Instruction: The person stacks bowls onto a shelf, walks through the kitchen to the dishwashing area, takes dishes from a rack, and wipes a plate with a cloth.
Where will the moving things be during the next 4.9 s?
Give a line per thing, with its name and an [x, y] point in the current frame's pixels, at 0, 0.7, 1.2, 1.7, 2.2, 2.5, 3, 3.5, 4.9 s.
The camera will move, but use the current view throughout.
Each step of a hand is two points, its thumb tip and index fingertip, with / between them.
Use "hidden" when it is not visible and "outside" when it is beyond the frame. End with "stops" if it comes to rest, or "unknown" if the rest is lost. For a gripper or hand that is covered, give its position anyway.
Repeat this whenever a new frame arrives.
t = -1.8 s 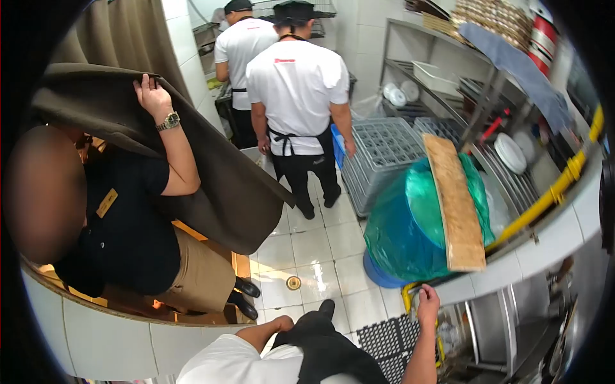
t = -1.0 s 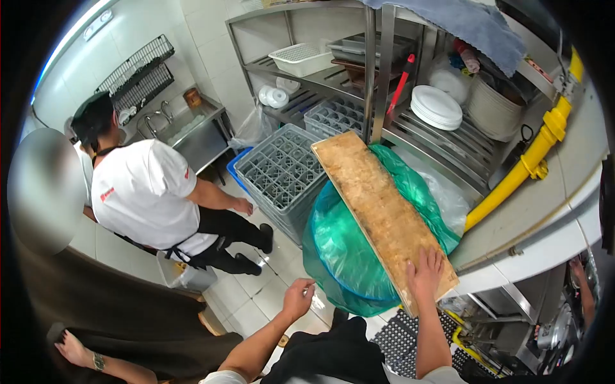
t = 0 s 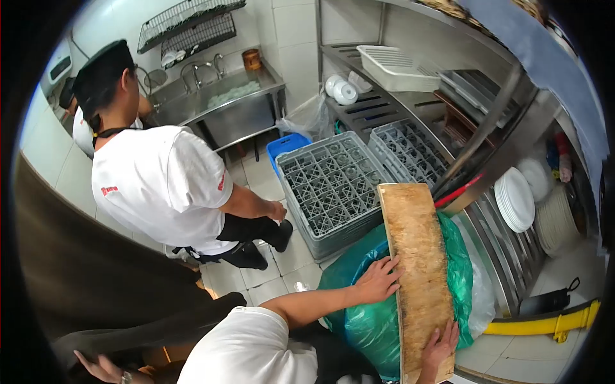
left hand: [396, 284]/[403, 266] [377, 290]/[382, 267] [376, 288]/[378, 264] [376, 290]/[380, 268] [378, 290]/[382, 269] unknown
right hand: [438, 329]/[451, 320] [441, 330]/[455, 324] [436, 339]/[461, 337] [426, 339]/[447, 337] [432, 347]/[452, 345] [432, 348]/[450, 346] [432, 346]/[450, 344] [430, 344]/[449, 340] [425, 330]/[445, 324]

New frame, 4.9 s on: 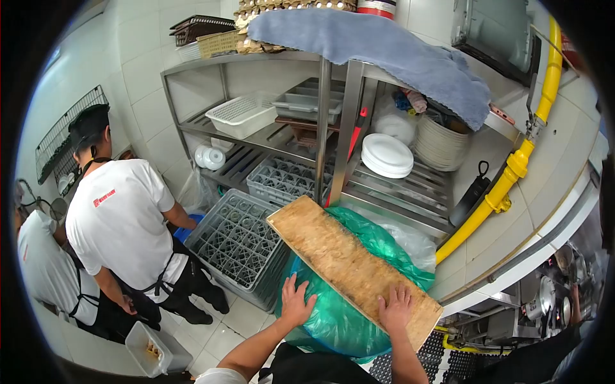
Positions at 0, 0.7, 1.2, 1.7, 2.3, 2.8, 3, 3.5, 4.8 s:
left hand: [315, 296]/[307, 281] [315, 297]/[307, 282] [315, 296]/[308, 283] [314, 296]/[307, 284] [313, 295]/[304, 279] [309, 295]/[298, 279] [289, 310]/[275, 297] outside/[277, 383] [254, 368]/[255, 364]
right hand: [381, 297]/[394, 282] [383, 296]/[395, 283] [384, 296]/[397, 283] [381, 298]/[393, 285] [381, 297]/[392, 283] [348, 292]/[356, 275] [337, 279]/[344, 261] [337, 275]/[344, 259] [347, 267]/[359, 255]

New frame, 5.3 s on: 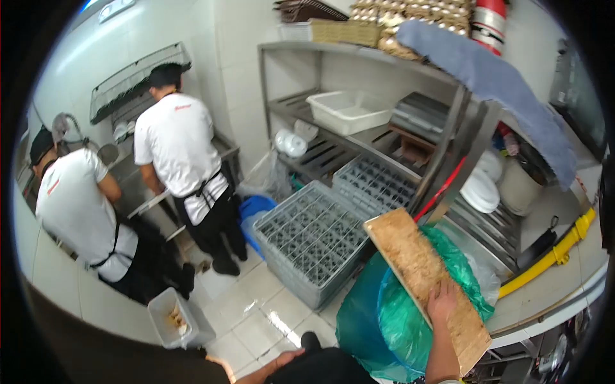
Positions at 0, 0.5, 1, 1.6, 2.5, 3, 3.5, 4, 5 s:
left hand: [303, 348]/[310, 356] [299, 344]/[299, 352] [290, 355]/[287, 356] [287, 368]/[285, 368] [287, 364]/[287, 363] [292, 363]/[288, 359] [284, 364]/[285, 364] stops

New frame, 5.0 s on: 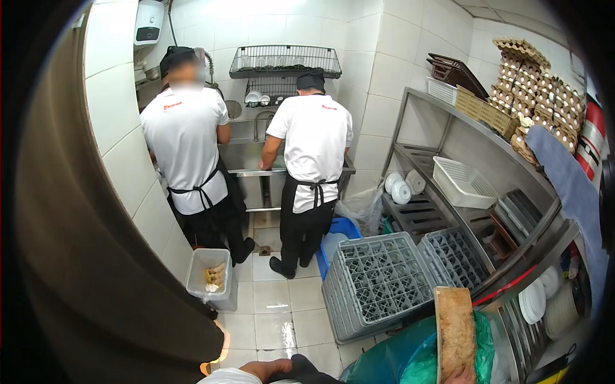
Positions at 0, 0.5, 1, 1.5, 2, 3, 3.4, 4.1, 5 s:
left hand: [292, 371]/[290, 370] [295, 371]/[290, 368] [291, 371]/[289, 368] [291, 370]/[288, 370] [292, 381]/[291, 375] outside outside outside [239, 349]/[239, 350]

